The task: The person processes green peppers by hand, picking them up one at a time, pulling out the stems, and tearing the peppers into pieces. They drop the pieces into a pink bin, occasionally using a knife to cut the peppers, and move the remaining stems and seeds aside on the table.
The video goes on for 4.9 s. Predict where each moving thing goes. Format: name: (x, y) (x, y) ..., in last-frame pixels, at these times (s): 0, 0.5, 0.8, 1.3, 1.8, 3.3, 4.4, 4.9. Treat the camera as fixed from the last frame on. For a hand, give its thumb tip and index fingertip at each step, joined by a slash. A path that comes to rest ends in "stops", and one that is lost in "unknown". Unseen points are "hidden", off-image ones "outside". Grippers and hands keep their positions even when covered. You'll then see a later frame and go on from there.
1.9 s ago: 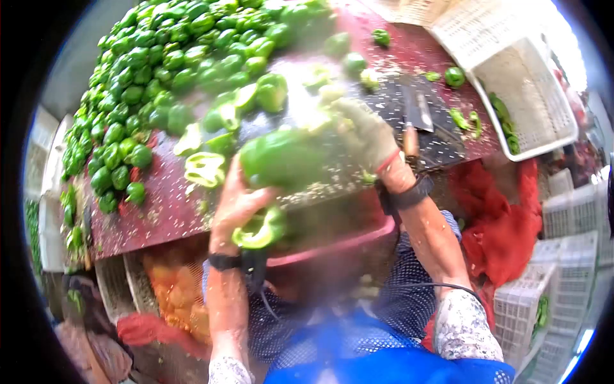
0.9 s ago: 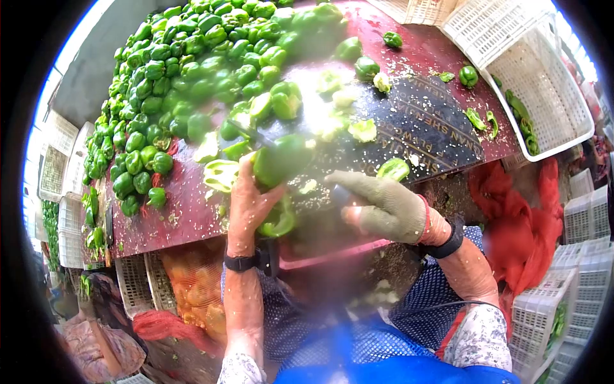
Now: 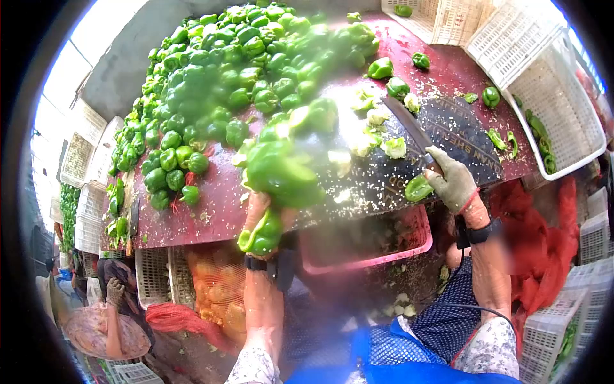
cleaver with wooden handle: (413, 130) (425, 149) stops
large green pepper: (283, 173) (343, 166) (363, 175) (351, 186) (346, 177) (332, 165) (341, 169) (347, 171)
curved green pepper piece: (261, 235) (309, 220) (317, 230) (309, 226) (325, 225) (310, 223) (316, 226) (316, 232)
left hand: (255, 188)/(279, 173) (321, 179)/(330, 168) (338, 183)/(340, 160) (314, 182)/(331, 181) (340, 182)/(341, 169) (322, 176)/(323, 160) (335, 184)/(334, 165) (340, 184)/(334, 158)
right hand: (429, 172)/(430, 147) (353, 180)/(357, 149) (373, 154)/(348, 157) (349, 190)/(344, 173) (366, 188)/(369, 183) (341, 186)/(335, 182) (339, 184)/(333, 179) (359, 173)/(356, 157)

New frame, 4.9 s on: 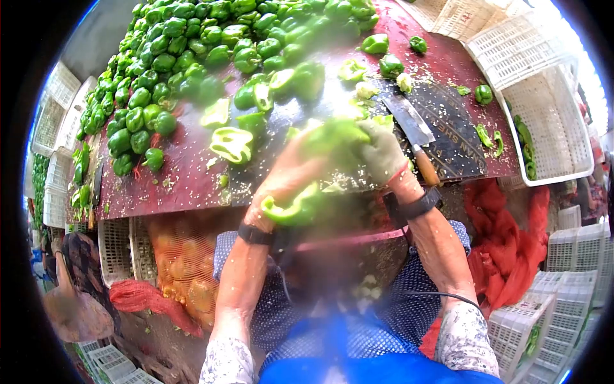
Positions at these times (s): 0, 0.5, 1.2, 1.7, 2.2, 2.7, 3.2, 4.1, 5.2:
large green pepper: (334, 141) (307, 179) (551, 333) hidden hidden hidden hidden hidden hidden
pale green pepper half: (352, 72) (352, 72) (352, 72) (352, 72) (342, 80) (311, 148) (305, 142) (324, 146) (286, 130)
left hand: (327, 156)/(321, 125) (298, 135)/(303, 109) (314, 148)/(316, 131) (253, 122)/(268, 111) (250, 119)/(268, 109) (277, 134)/(297, 130) (292, 122)/(307, 119) (326, 156)/(322, 112) (282, 153)/(273, 144)
right hand: (346, 145)/(345, 127) (313, 181)/(304, 181) (571, 305)/(571, 298) (436, 69)/(433, 64) (347, 94)/(349, 94) (331, 170)/(332, 162) (336, 148)/(334, 138) (347, 110)/(315, 110) (300, 133)/(290, 124)

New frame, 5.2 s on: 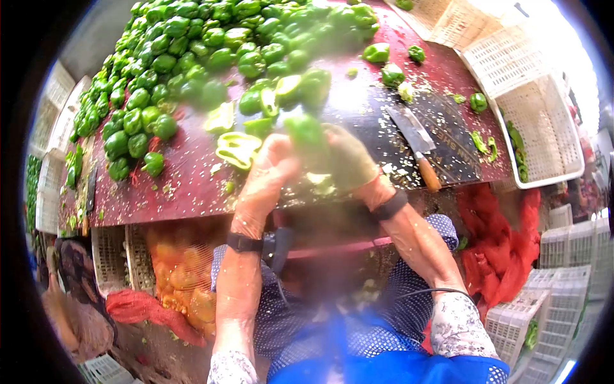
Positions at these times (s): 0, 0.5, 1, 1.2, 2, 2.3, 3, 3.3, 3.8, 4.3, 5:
pale green pepper half: (306, 137) (550, 239) hidden hidden hidden hidden hidden hidden hidden hidden hidden
green pepper half with white ribs: (238, 151) (238, 151) (238, 151) (236, 158) (306, 168) (335, 169) (356, 171) (325, 158) (355, 144) (340, 141) (359, 170)
left hand: (299, 160)/(289, 151) (305, 153)/(307, 140) (229, 140)/(227, 126) (225, 145)/(223, 132) (297, 162)/(294, 147) (322, 153)/(323, 147) (342, 155)/(346, 151) (307, 142)/(313, 140) (342, 159)/(337, 129) (339, 162)/(328, 121) (355, 165)/(351, 134)
right hand: (316, 141)/(305, 131) (546, 229)/(545, 217) (453, 193)/(453, 169) (348, 198)/(357, 168) (326, 190)/(316, 170) (330, 177)/(325, 153) (360, 185)/(346, 167) (360, 157)/(368, 145) (366, 152)/(354, 136) (360, 154)/(346, 148) (372, 160)/(354, 157)

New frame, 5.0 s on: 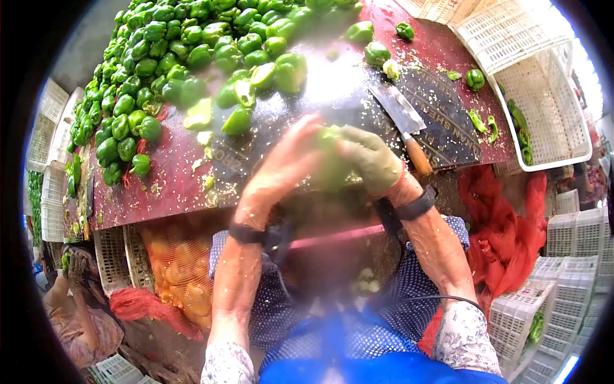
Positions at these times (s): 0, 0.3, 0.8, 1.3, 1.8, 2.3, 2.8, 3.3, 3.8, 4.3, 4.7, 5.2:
green pepper half with white ribs: (329, 156) (292, 150) (295, 153) (293, 152) (291, 157) (292, 154) (297, 156) (268, 153) (317, 127) (536, 185) hidden hidden
left hand: (322, 150)/(318, 117) (266, 126)/(294, 106) (289, 130)/(301, 108) (297, 138)/(305, 110) (270, 131)/(302, 112) (278, 123)/(296, 107) (287, 129)/(299, 112) (251, 124)/(267, 103) (268, 124)/(285, 106) (285, 128)/(296, 110) (259, 138)/(269, 120) (253, 120)/(268, 108)
right hand: (338, 144)/(322, 143) (339, 141)/(327, 125) (306, 177)/(308, 167) (302, 171)/(299, 159) (298, 174)/(292, 168) (297, 201)/(293, 194) (298, 207)/(296, 196) (315, 206)/(304, 192) (339, 149)/(327, 134) (550, 202)/(546, 193) (567, 282)/(564, 277) (389, 47)/(395, 38)

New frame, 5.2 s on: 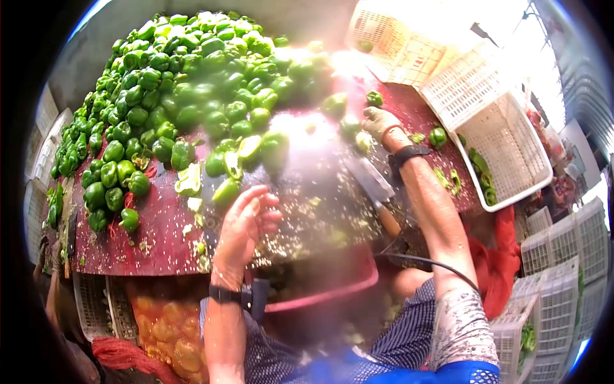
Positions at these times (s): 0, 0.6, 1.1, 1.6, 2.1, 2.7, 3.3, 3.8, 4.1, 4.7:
cleaver with wooden handle: (374, 190) (374, 190) (374, 190) (370, 178) (322, 213) (306, 209) (309, 215) (287, 215) (283, 217) (333, 180)
round dark green pepper: (351, 126) (311, 135) (282, 215) (286, 213) (297, 215) (298, 219) (281, 221) (280, 215) (277, 217) hidden
left hand: (253, 200)/(264, 189) (261, 197)/(269, 185) (253, 217)/(276, 207) (285, 217)/(285, 199) (285, 213)/(285, 198) (297, 211)/(285, 202) (271, 225)/(263, 213) (260, 224)/(251, 215) (270, 218)/(257, 206) (232, 197)/(224, 181)
right hand: (363, 124)/(367, 114) (313, 140)/(310, 119) (335, 213)/(332, 188) (383, 213)/(383, 201) (353, 264)/(343, 249) (336, 252)/(326, 241) (348, 254)/(332, 235) (318, 252)/(308, 231) (321, 261)/(312, 249) (370, 206)/(356, 195)

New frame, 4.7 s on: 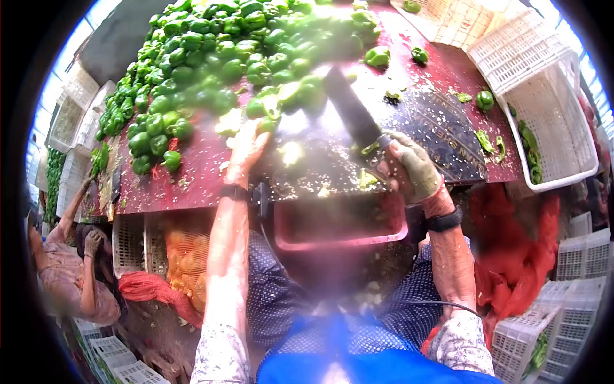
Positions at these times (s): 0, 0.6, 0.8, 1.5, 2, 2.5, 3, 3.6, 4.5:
cleaver with wooden handle: (358, 115) (409, 129) (409, 129) (409, 129) (409, 129) (409, 129) (409, 129) (418, 127) (333, 167)
green pepper wedge: (266, 125) (323, 139) (344, 148) (351, 155) (329, 196) (325, 191) (309, 191) (269, 152) hidden
whole green pepper: hidden hidden hidden hidden hidden hidden (254, 108) (254, 108) (271, 135)
left hand: (266, 134)/(260, 120) (320, 156)/(320, 129) (327, 153)/(333, 136) (325, 152)/(332, 141) (322, 189)/(326, 178) (316, 183)/(322, 172) (313, 197)/(317, 177) (260, 154)/(266, 139) (226, 145)/(234, 129)
right hand: (390, 139)/(379, 130) (357, 150)/(349, 145) (358, 156)/(350, 141) (343, 155)/(340, 145) (332, 193)/(332, 176) (337, 194)/(338, 178) (367, 148)/(372, 143) (428, 151)/(435, 138) (346, 193)/(351, 172)

